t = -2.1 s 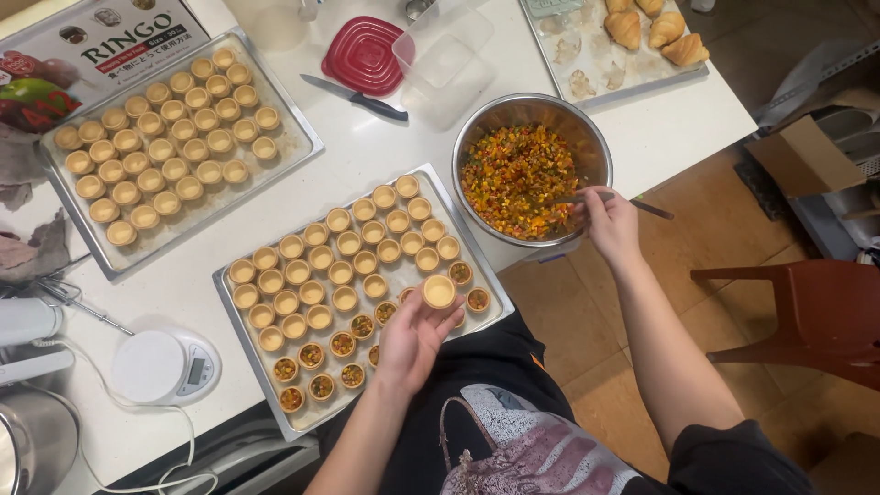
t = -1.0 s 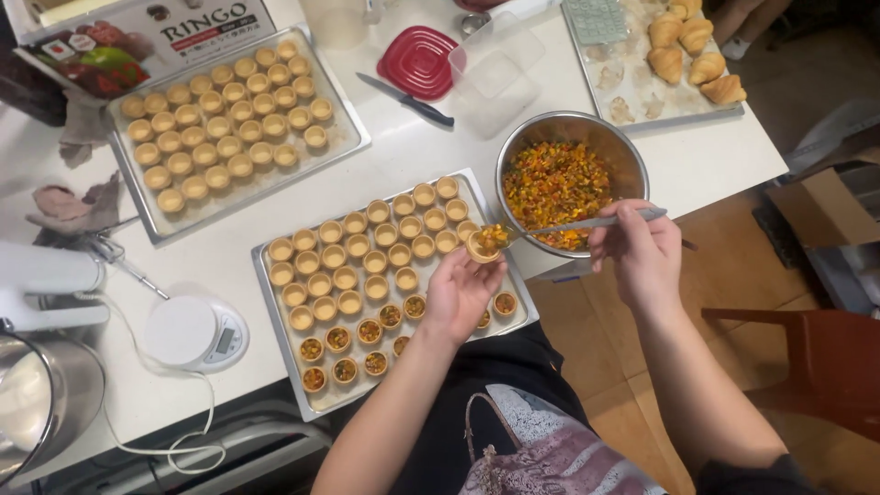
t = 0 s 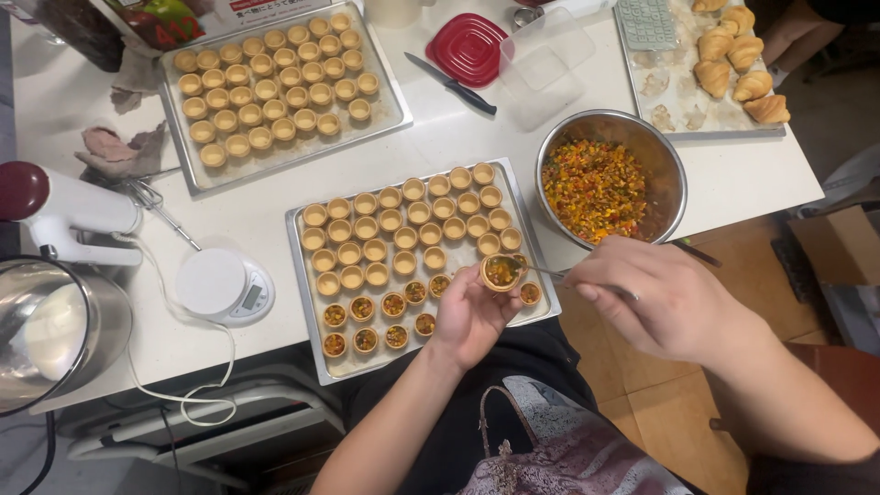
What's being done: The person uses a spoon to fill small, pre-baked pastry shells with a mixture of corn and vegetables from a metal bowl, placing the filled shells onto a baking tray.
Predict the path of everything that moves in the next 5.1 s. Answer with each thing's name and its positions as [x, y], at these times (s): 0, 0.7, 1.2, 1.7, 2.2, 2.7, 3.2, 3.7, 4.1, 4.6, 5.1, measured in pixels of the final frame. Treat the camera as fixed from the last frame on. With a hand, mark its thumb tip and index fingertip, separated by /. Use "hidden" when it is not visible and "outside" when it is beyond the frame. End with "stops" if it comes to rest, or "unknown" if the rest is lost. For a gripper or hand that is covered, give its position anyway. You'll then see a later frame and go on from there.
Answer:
long metal spoon: [567, 276] [592, 300] [600, 304] [603, 324] [599, 320] [668, 249] [659, 242] [563, 250] [554, 257] hidden hidden
small round pastry shell: [500, 272] [487, 271] [482, 270] [487, 275] [484, 273] [482, 274] [498, 277] [503, 279] [506, 280] stops
left hand: [477, 265]/[507, 268] [462, 261]/[500, 251] [457, 258]/[491, 249] [463, 264]/[497, 252] [459, 262]/[493, 253] [456, 263]/[494, 248] [471, 270]/[503, 258] [474, 270]/[508, 257] [479, 271]/[513, 257] stops
right hand: [583, 292]/[578, 280] [618, 331]/[611, 307] [639, 338]/[635, 315] [646, 365]/[641, 336] [634, 363]/[631, 331] [821, 308]/[772, 287] [696, 235]/[674, 242] [528, 263]/[519, 254] [521, 268]/[520, 258] [529, 269]/[532, 261] [525, 268]/[525, 256]

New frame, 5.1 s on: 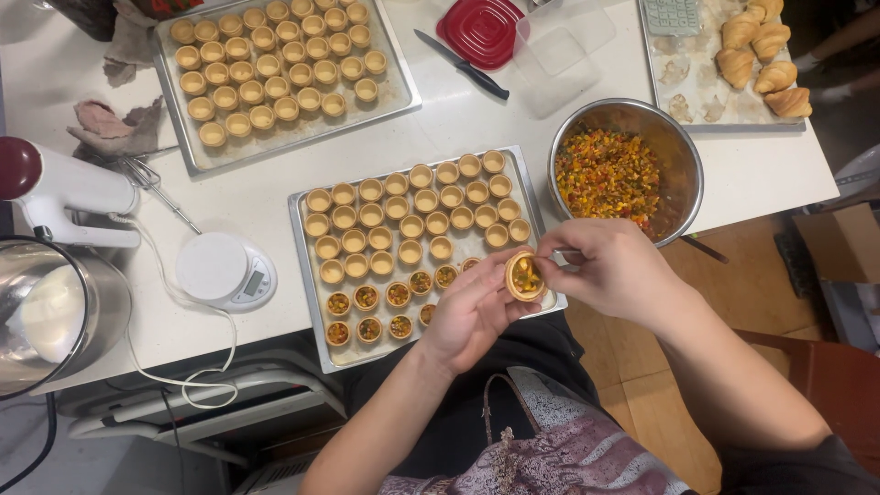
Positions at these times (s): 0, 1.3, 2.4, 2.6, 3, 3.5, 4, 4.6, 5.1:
long metal spoon: hidden hidden [772, 289] [785, 292] [820, 262] [672, 188] [647, 208] [649, 212] [650, 266]
small round pastry shell: [525, 275] [523, 277] [509, 283] [510, 282] [511, 276] [494, 274] [501, 273] [510, 265] [540, 254]
left hand: [498, 266]/[529, 251] [497, 265]/[532, 255] [488, 267]/[521, 263] [489, 267]/[523, 266] [487, 265]/[521, 260] [471, 264]/[502, 256] [478, 264]/[505, 259] [489, 255]/[512, 260] [515, 247]/[544, 249]
right hand: [542, 267]/[543, 254] [569, 275]/[571, 268] [739, 295]/[745, 300] [783, 278]/[769, 296] outside/[860, 272] [705, 179]/[683, 181] [633, 197]/[618, 199] [693, 205]/[666, 210] [725, 274]/[689, 269]

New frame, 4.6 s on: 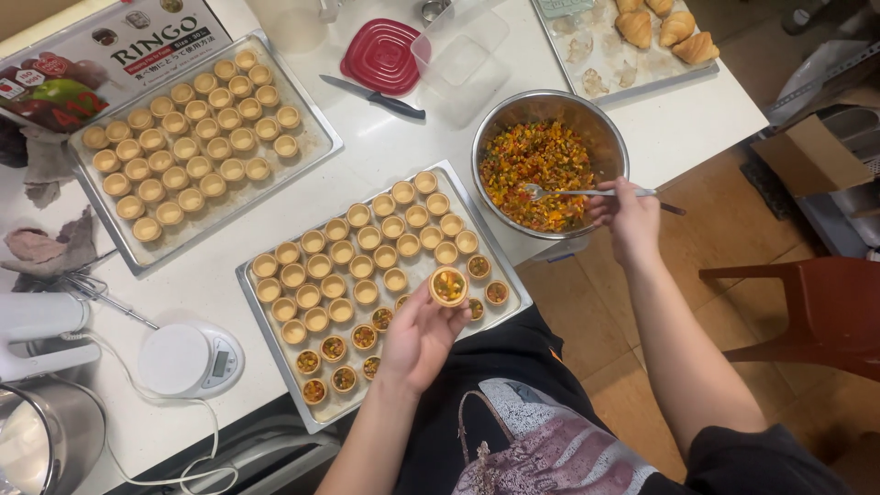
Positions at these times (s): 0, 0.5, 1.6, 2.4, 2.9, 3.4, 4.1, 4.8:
long metal spoon: [584, 193] [576, 257] [571, 298] [564, 315] [579, 310] [591, 261] [614, 245] [603, 264]
small round pastry shell: [448, 286] [469, 271] [456, 287] [452, 287] [454, 292] [455, 281] [433, 291] [448, 298]
left hand: [425, 282]/[450, 281] [442, 271]/[474, 264] [428, 285]/[463, 273] [423, 284]/[456, 278] [425, 287]/[459, 280] [427, 279]/[457, 276] [409, 287]/[437, 286] [421, 293]/[454, 288]
right hand: [622, 177]/[599, 187] [644, 251]/[612, 252] [629, 319]/[597, 296] [612, 343]/[591, 318] [634, 335]/[604, 312] [664, 265]/[632, 270] [634, 246]/[624, 242] [693, 271]/[651, 273]

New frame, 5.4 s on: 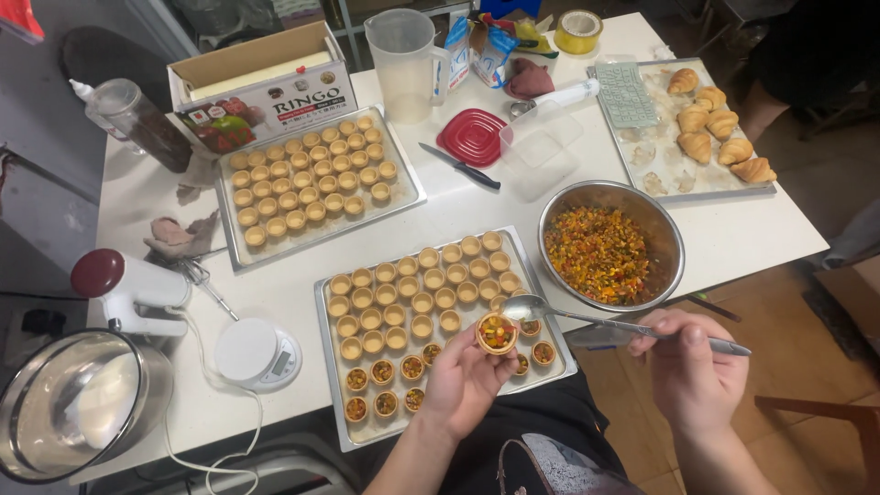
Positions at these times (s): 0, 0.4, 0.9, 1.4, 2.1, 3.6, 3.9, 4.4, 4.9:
long metal spoon: [619, 325] [612, 333] [604, 332] [605, 317] [593, 309] [578, 302] [596, 296] [585, 297] [598, 289]
left hand: [473, 325]/[503, 326] [469, 317]/[497, 320] [464, 321]/[493, 313] [463, 320]/[494, 313] [465, 320]/[497, 312] [456, 321]/[489, 314] [457, 323]/[489, 315] [460, 319]/[491, 311] [465, 322]/[495, 318]
right hand: [696, 334]/[663, 336] [684, 335]/[652, 338] [667, 323]/[641, 329] [662, 303]/[639, 320] [656, 294]/[634, 310] [635, 274]/[616, 289] [660, 270]/[637, 286] [642, 264]/[622, 279] [658, 259]/[637, 275]

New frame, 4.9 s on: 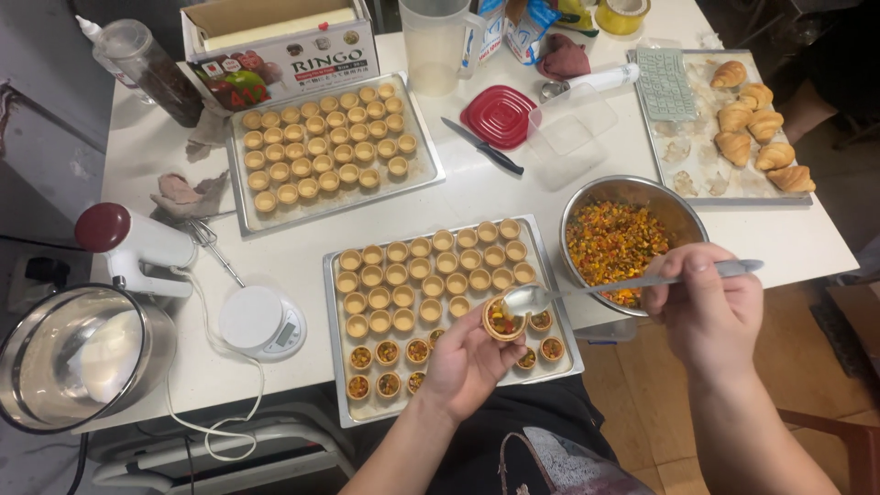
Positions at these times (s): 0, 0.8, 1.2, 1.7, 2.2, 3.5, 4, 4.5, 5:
long metal spoon: [627, 285] [643, 302] [649, 308] [639, 307] [634, 304] [648, 305] [640, 303] [618, 302] [631, 309]
small round pastry shell: [503, 319] [521, 323] [522, 322] [520, 320] [518, 320] [514, 318] [512, 314] [510, 311] [491, 317]
left hand: [481, 306]/[512, 304] [495, 309]/[526, 311] [496, 310]/[530, 306] [496, 309]/[529, 303] [492, 307]/[528, 301] [489, 309]/[521, 307] [489, 306]/[516, 308] [488, 303]/[515, 297] [472, 319]/[492, 297]
right hand: [699, 259]/[671, 274] [718, 281]/[691, 295] [722, 289]/[695, 304] [712, 288]/[684, 304] [701, 279]/[676, 296] [720, 281]/[690, 302] [708, 288]/[683, 297] [681, 286]/[656, 295] [691, 287]/[669, 301]

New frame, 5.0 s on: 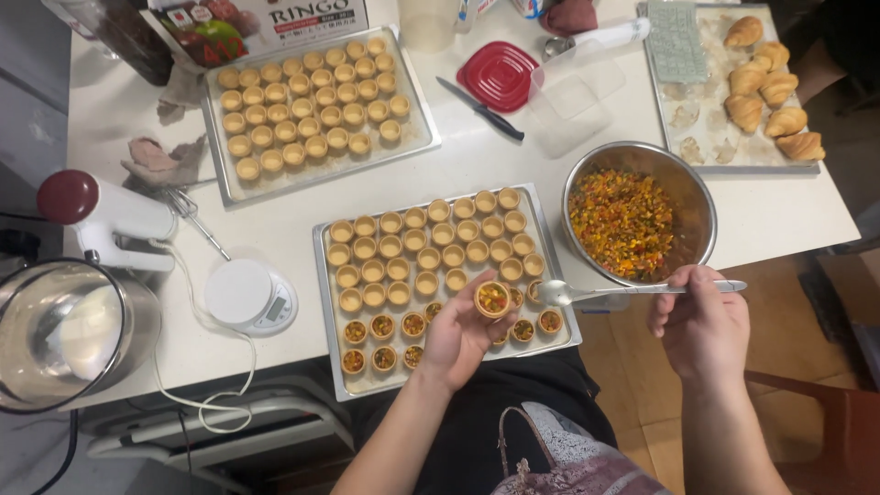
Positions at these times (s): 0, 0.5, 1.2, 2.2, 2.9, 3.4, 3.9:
long metal spoon: [638, 290] [622, 286] [632, 286] [655, 291] [741, 290] [688, 238] [666, 223]
small round pastry shell: [492, 298] [454, 303] [474, 275] [482, 268] hidden hidden [484, 269]
small round pastry shell: [512, 268] [512, 268] [512, 268] [512, 268] [498, 278] [488, 286] [490, 307]
left hand: [471, 300]/[493, 276] [437, 293]/[456, 284] [466, 263]/[470, 259] [478, 260]/[479, 259] [499, 268]/[508, 261] [494, 302]/[489, 271] [500, 326]/[495, 291]
right hand: [703, 270]/[679, 283] [682, 268]/[661, 283] [690, 268]/[667, 281] [716, 276]/[694, 288] [810, 300]/[781, 304] [718, 232]/[702, 238] [659, 209]/[643, 216]

